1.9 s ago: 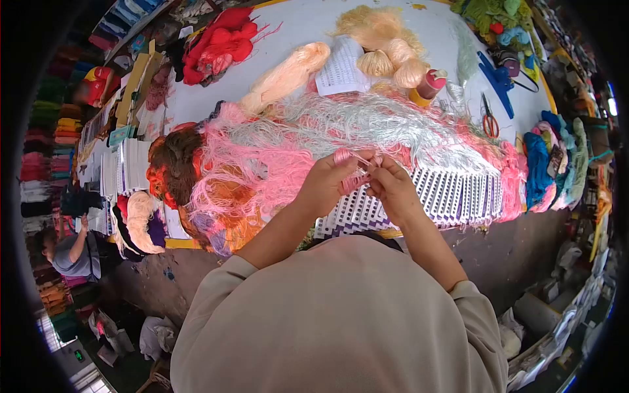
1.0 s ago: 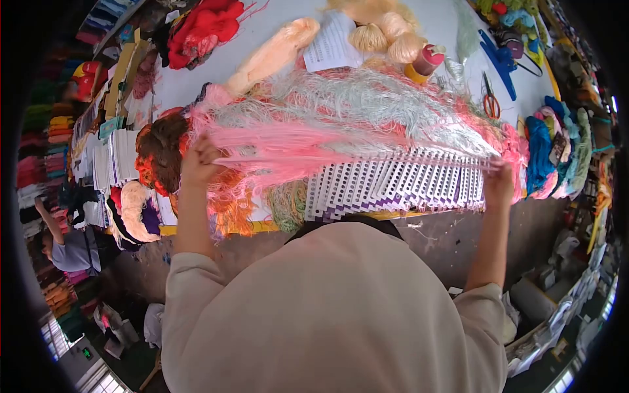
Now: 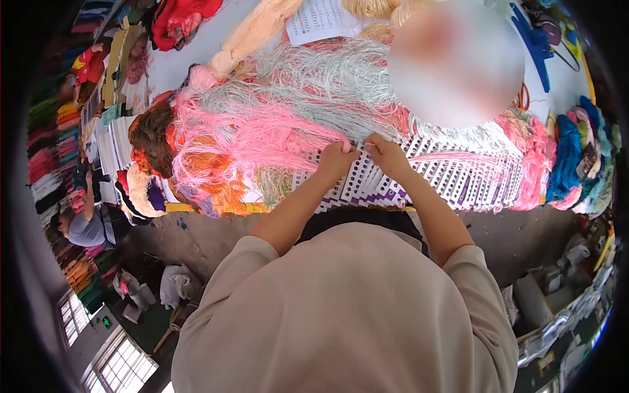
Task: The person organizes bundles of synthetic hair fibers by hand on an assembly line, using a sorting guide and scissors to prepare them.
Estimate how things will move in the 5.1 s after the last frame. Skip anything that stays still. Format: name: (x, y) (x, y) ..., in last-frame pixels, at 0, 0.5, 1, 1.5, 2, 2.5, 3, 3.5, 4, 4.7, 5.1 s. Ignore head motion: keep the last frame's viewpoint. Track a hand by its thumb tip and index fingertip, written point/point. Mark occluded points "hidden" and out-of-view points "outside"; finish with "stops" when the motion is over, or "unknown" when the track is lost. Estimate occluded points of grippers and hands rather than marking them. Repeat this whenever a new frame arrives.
light pink fiber bundle: (310, 138) (317, 135) (288, 119) (318, 133) (321, 133) (321, 133) (320, 138) (349, 150) (327, 152) (291, 148) (231, 137)
stack of white and purple perforated cards: (408, 177) (408, 170) (408, 170) (412, 172) (414, 170) (414, 171) (409, 174) (419, 173) (404, 182) (402, 194) (402, 194)
left hand: (358, 155)/(351, 155) (353, 147)/(350, 156) (308, 127)/(310, 131) (356, 147)/(351, 154) (361, 148)/(359, 152) (359, 146)/(358, 153) (337, 136)/(338, 145) (360, 158)/(363, 162) (332, 156)/(331, 160) (250, 143)/(257, 144) (160, 129)/(168, 128)
right hand: (368, 146)/(369, 145) (467, 155)/(466, 149) (563, 164)/(564, 159) (366, 145)/(369, 144) (365, 146)/(368, 145) (368, 145)/(368, 145) (368, 147)/(368, 146) (364, 153)/(365, 146) (356, 162)/(361, 147) stops

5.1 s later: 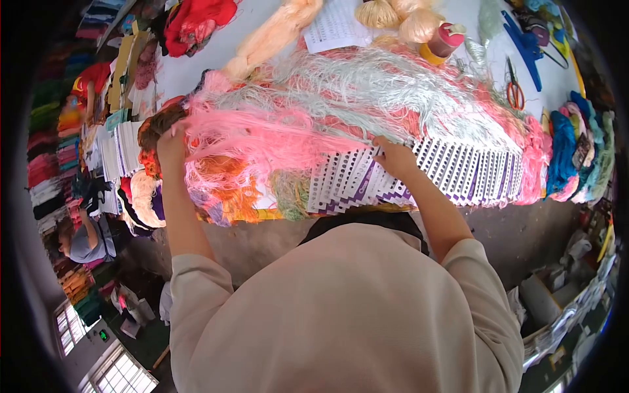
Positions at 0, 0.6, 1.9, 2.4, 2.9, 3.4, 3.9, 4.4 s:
light pink fiber bundle: (255, 133) (335, 153) (331, 157) (335, 153) (326, 154) (332, 152) stops
left hand: (182, 121)/(190, 122) (333, 124)/(367, 120) (319, 126)/(362, 125) (337, 134)/(364, 125) (317, 124)/(353, 122) (331, 131)/(362, 125) (324, 127)/(356, 124) (331, 124)/(355, 121)
right hand: (376, 158)/(379, 145) (347, 148)/(346, 138) (348, 147)/(343, 142) (347, 148)/(344, 146) (366, 137)/(360, 136) (354, 146)/(350, 146) (371, 133)/(362, 138) (361, 155)/(352, 160)

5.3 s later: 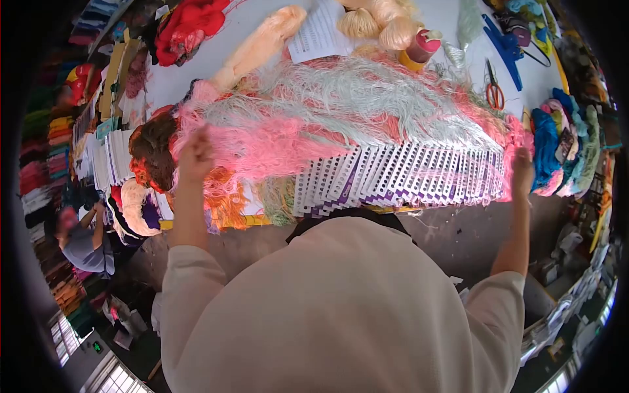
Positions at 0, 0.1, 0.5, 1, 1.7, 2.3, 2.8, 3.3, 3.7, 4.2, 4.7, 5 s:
light pink fiber bundle: (260, 145) (267, 143) (300, 137) (324, 140) (328, 138) (334, 142) (350, 147) (314, 136) (269, 133) (349, 150) (361, 162) (367, 166)
stack of white and purple perforated cards: (398, 175) (398, 175) (398, 175) (409, 168) (412, 167) (411, 168) (410, 169) (411, 177) stops
left hand: (192, 132)/(198, 131) (204, 129)/(211, 128) (310, 147)/(316, 142) (366, 150)/(361, 155) (369, 151)/(367, 156) (354, 141)/(356, 146) (373, 157)/(380, 156) (291, 123)/(296, 129) (246, 121)/(252, 124) (344, 130)/(372, 127) (361, 145)/(380, 146) (358, 139)/(392, 149)
right hand: (524, 156)/(525, 154) (509, 151)/(508, 152) (428, 145)/(427, 146) (375, 149)/(375, 148) (377, 148)/(378, 148) (377, 149)/(377, 149) (375, 151)/(374, 148) (372, 154)/(375, 143) (372, 157)/(374, 145) (364, 150)/(363, 144) (385, 162)/(381, 162) (390, 164)/(386, 162)

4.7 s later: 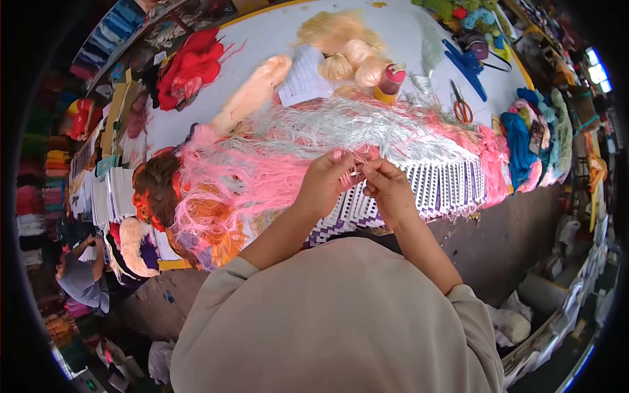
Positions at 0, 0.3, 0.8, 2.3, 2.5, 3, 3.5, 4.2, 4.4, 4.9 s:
light pink fiber bundle: (349, 169) (354, 171) (340, 177) (315, 173) (282, 178) (318, 171) (325, 170) (323, 171) (325, 173) (331, 172)
stack of white and purple perforated cards: (405, 195) (405, 195) (405, 195) (405, 195) (405, 195) (405, 195) (398, 185) stops
left hand: (347, 154)/(363, 155) (344, 149)/(372, 154) (333, 154)/(359, 157) (208, 167)/(209, 165) (156, 183)/(155, 179) (353, 177)/(351, 183) (361, 175)/(360, 179) (364, 175)/(362, 179) (345, 172)/(344, 172) (354, 175)/(355, 175)
right hand: (368, 166)/(365, 167) (372, 167)/(369, 166) (366, 167)/(363, 169) (498, 175)/(495, 178) (530, 178)/(528, 181) (386, 172)/(385, 170) (368, 174)/(369, 174) stops

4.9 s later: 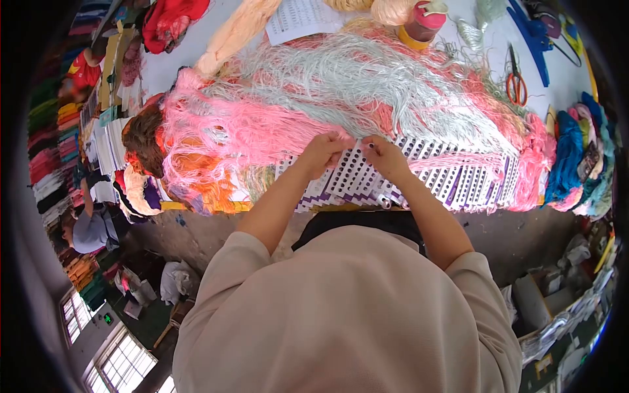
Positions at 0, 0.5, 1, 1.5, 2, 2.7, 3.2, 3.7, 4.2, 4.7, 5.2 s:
light pink fiber bundle: (319, 136) (331, 147) (317, 145) (235, 131) (319, 131) (312, 141) (346, 146) (354, 145) (353, 138) (359, 142) (369, 143)
stack of white and purple perforated cards: (400, 175) (398, 179) (394, 188) (394, 188) (394, 188) (394, 188) (406, 176) (407, 174) (407, 173) (403, 176) (397, 176)
left hand: (347, 145)/(352, 142) (329, 148)/(330, 158) (316, 143)/(318, 152) (166, 126)/(173, 126) (287, 128)/(328, 126) (307, 141)/(312, 142) (370, 149)/(366, 147) (373, 146)/(371, 152) (346, 136)/(349, 137) (366, 137)/(362, 143) (361, 142)/(356, 146)
right hand: (365, 150)/(367, 146) (355, 158)/(363, 145) (360, 153)/(368, 144) (362, 152)/(368, 142) (314, 154)/(315, 144) (566, 189)/(564, 183) (380, 146)/(381, 144) (380, 146)/(382, 142) (382, 147)/(383, 145) (379, 149)/(381, 145) (371, 155)/(377, 143)

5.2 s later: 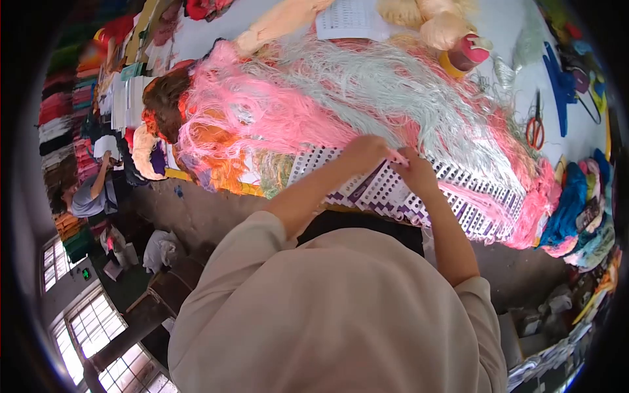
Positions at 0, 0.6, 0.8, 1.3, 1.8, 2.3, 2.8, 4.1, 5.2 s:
light pink fiber bundle: (391, 154) (303, 116) (277, 110) stops
coral pink fiber bundle: (540, 192) (540, 192) (540, 192) (540, 192) (536, 194) (545, 196) (503, 204) (543, 228) (489, 193)
left hand: (386, 151)/(380, 154) (278, 102)/(273, 92) (371, 188)/(383, 164) (383, 202)/(395, 174) (402, 208)/(397, 184) (469, 222)/(468, 195) (511, 192)/(513, 192) (563, 240)/(566, 227) (432, 252)/(433, 240)
right hand: (393, 165)/(401, 156) (392, 172)/(399, 156) (395, 194)/(400, 180) (487, 259)/(493, 254) (544, 192)/(550, 187) (559, 190)/(558, 186) (525, 217)/(529, 204) (567, 242)/(573, 235) (449, 239)/(450, 235)

